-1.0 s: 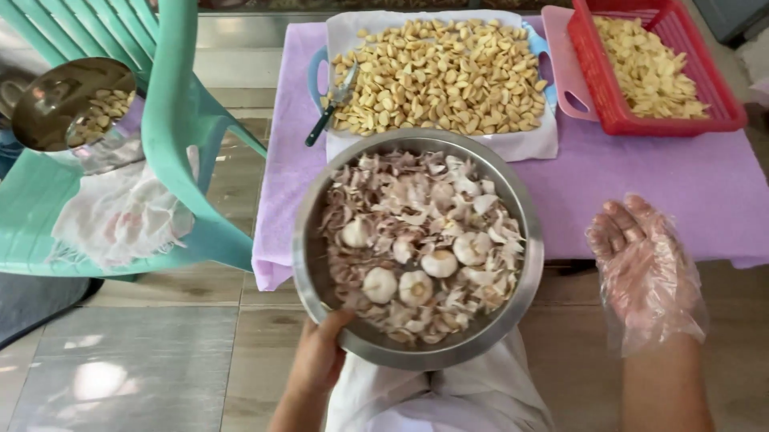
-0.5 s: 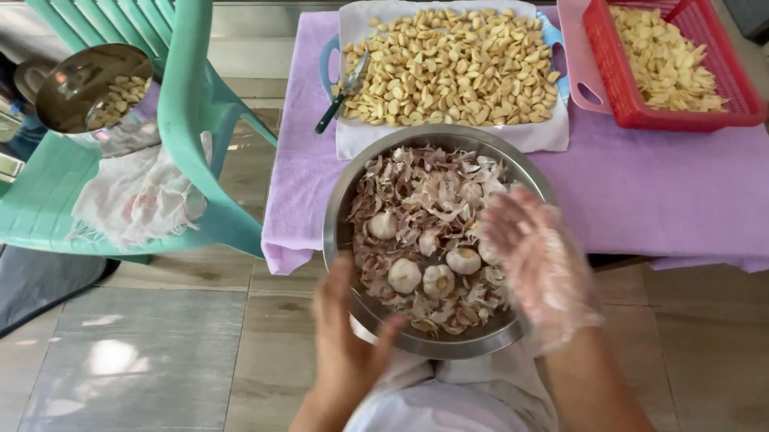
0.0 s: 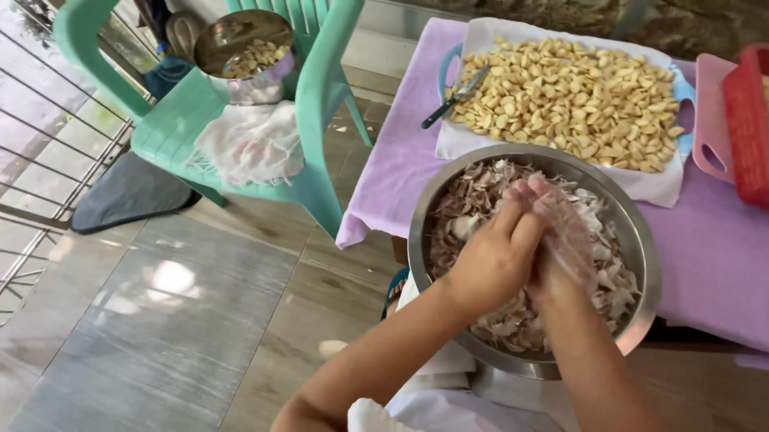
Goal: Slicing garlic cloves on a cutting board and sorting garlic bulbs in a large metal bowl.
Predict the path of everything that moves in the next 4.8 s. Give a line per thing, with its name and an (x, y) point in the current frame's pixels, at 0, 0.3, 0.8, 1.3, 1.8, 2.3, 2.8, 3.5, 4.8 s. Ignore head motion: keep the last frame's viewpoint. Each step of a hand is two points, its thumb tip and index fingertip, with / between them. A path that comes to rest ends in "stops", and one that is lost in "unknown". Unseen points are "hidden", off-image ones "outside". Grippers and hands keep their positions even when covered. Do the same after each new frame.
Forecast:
large metal bowl of garlic bulbs and peels: (533, 260) (533, 260) (533, 260) (533, 260) (533, 260) (528, 260) (513, 302) (504, 298) (504, 298)
small steel pot of garlic cloves: (245, 55) (245, 55) (245, 55) (245, 55) (245, 55) (245, 55) (245, 55) (245, 55) (265, 63)
clear plastic glove: (558, 234) (525, 211) (542, 255) (547, 274) (544, 257) (461, 186) (428, 244) (510, 239) (493, 230)
left hand: (535, 230)/(540, 222) (498, 178)/(506, 168) (523, 263)/(567, 239) (560, 301)/(563, 296) (539, 279)/(555, 238) (440, 189)/(440, 182) (409, 251)/(410, 243) (486, 230)/(501, 219) (258, 105)/(255, 101)
right hand: (538, 207)/(532, 187) (520, 204)/(517, 201) (570, 252)/(538, 244) (570, 259)/(518, 237) (543, 258)/(546, 242) (633, 276)/(691, 250) (614, 315)/(641, 286) (519, 280)/(513, 263) (509, 262)/(508, 233)

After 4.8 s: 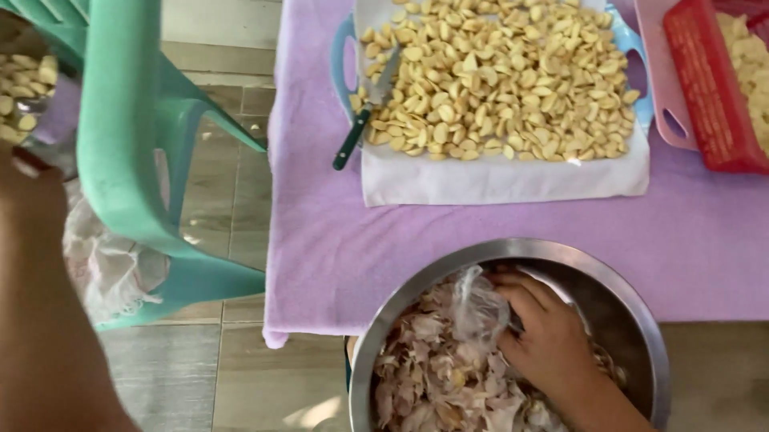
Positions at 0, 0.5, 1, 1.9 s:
small steel pot of garlic cloves: (31, 94) (111, 120) (378, 210) outside
right hand: (499, 323)/(491, 289) (501, 316)/(498, 306) (525, 358)/(528, 318) (530, 375)/(522, 355)

